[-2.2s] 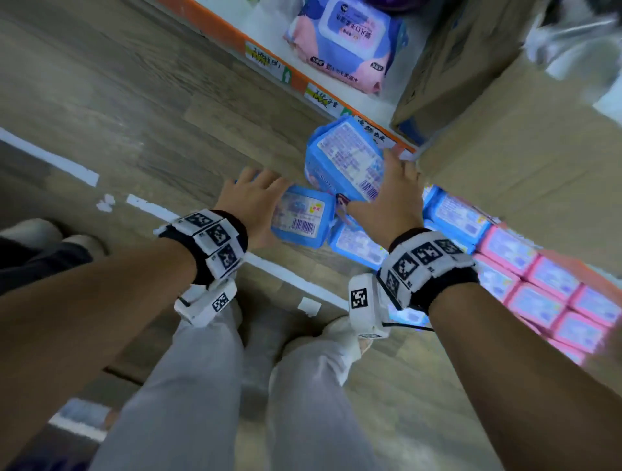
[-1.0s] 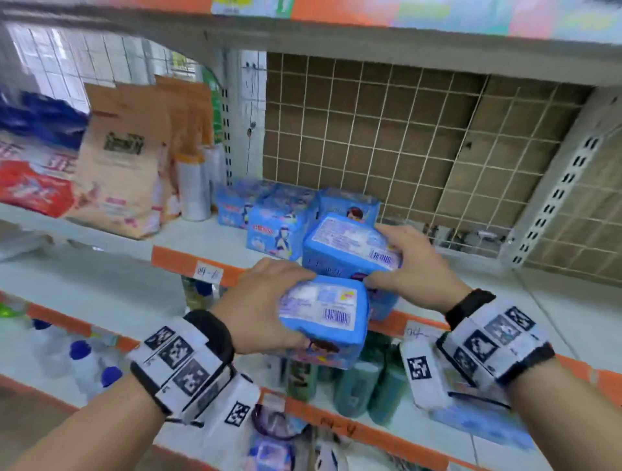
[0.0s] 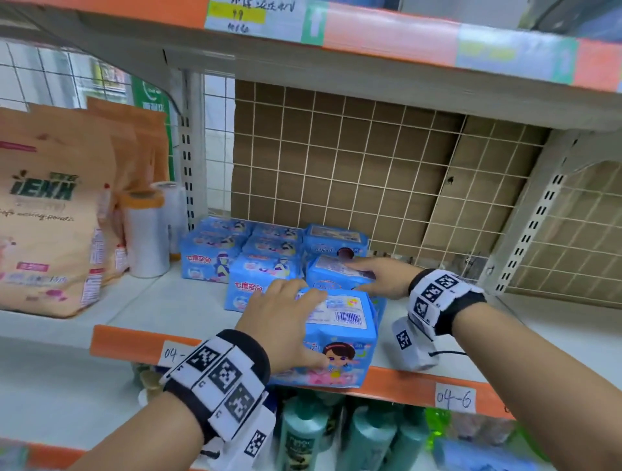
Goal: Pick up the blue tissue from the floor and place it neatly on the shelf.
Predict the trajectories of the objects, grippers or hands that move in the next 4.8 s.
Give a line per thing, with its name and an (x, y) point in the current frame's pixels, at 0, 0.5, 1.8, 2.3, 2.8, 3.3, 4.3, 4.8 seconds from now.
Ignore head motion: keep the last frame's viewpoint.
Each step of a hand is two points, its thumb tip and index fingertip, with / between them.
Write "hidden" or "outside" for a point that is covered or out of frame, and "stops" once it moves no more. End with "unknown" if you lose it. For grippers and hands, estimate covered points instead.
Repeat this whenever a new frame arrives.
blue tissue pack: (330, 335) (334, 339) (338, 310) (335, 296) stops
blue tissue pack: (340, 276) (333, 265) (337, 253) stops
left hand: (331, 356)/(327, 284) (331, 359)/(328, 285) (306, 322)/(293, 259) (292, 326)/(281, 260) (315, 341)/(298, 280) outside outside outside
right hand: (349, 290)/(342, 262) (341, 267)/(331, 245) (359, 314)/(352, 277) (349, 298)/(350, 271) (366, 318)/(366, 282) outside outside outside

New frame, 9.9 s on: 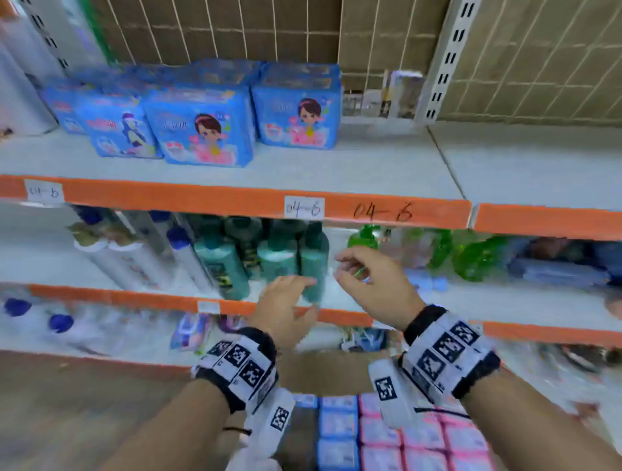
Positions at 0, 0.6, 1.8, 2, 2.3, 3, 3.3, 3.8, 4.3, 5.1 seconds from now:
blue tissue pack: (305, 400) (305, 400) (297, 416) (298, 436) (284, 459) (291, 430) (299, 358) (287, 159) (302, 141) (302, 135)
blue tissue pack: outside outside outside outside outside (348, 439) (388, 371) (424, 135) (401, 138) (382, 106)
left hand: (320, 308)/(317, 287) (298, 436)/(295, 419) (293, 431)/(305, 408) (294, 455)/(298, 418) outside/(278, 442) (299, 464)/(281, 416) (315, 407)/(291, 321) (294, 170)/(294, 83) (313, 143)/(319, 94) (320, 133)/(319, 85)
right hand: (335, 278)/(330, 268) (334, 447)/(338, 442) outside outside outside outside/(368, 424) (392, 410)/(397, 342) (430, 174)/(444, 95) (399, 151)/(407, 94) (380, 119)/(384, 72)

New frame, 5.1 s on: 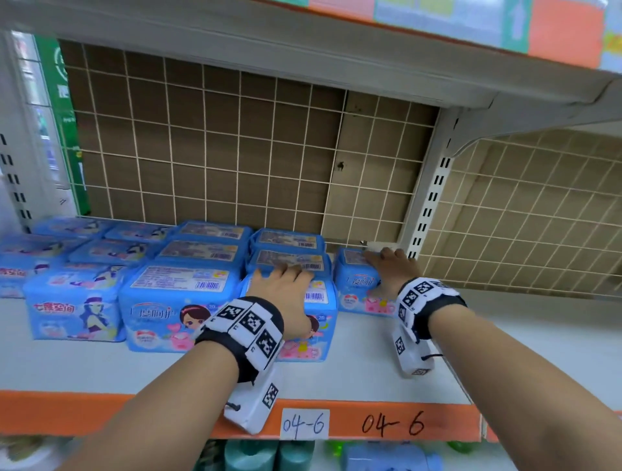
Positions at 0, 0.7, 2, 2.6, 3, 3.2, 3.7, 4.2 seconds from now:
blue tissue pack: (367, 282) (356, 263) hidden hidden hidden hidden hidden hidden
left hand: (316, 318)/(313, 268) (316, 313)/(315, 265) outside outside outside outside outside outside
right hand: (365, 293)/(364, 250) (350, 277)/(351, 240) outside outside outside outside outside outside

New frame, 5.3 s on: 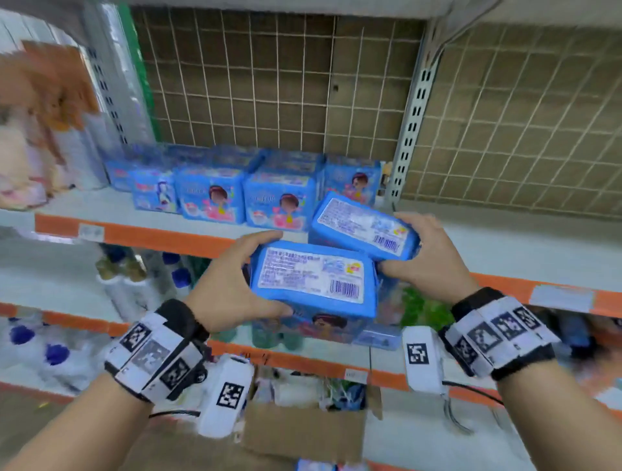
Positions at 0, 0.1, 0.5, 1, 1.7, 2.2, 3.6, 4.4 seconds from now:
blue tissue pack: (315, 288) (314, 257) (318, 231) (318, 227) (351, 224) (362, 214) (348, 198) (348, 198)
blue tissue pack: (363, 231) (368, 209) (366, 199) (353, 188) (351, 172) stops
left hand: (291, 314)/(284, 235) (293, 281)/(287, 209) (306, 241)/(296, 188) (306, 241)/(295, 188) (342, 225)/(339, 178) (327, 219)/(317, 175) (362, 441)/(359, 425) outside
right hand: (381, 263)/(389, 217) (384, 235)/(394, 192) (377, 211)/(381, 191) (371, 195)/(366, 172) (352, 238)/(355, 189) (365, 218)/(369, 187) (424, 396)/(418, 388) outside

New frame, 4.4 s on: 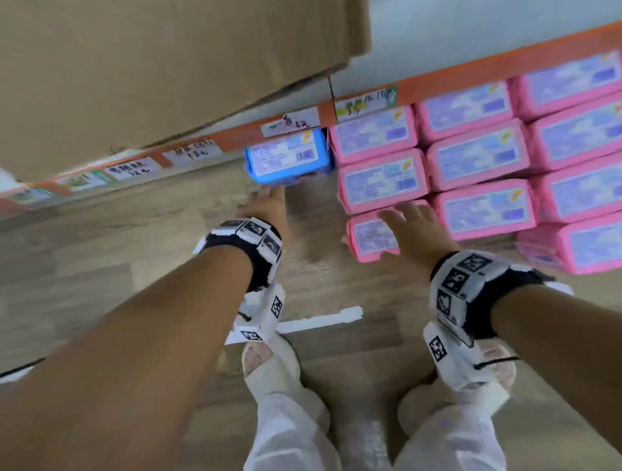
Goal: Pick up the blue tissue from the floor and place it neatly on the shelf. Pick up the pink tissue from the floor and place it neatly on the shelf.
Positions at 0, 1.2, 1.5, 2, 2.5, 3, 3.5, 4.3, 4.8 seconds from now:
blue tissue pack: (287, 157) (317, 235) hidden hidden hidden hidden hidden hidden hidden
left hand: (287, 222)/(277, 184) (315, 287)/(281, 222) unknown
right hand: (381, 253)/(377, 210) (385, 277)/(393, 196) unknown

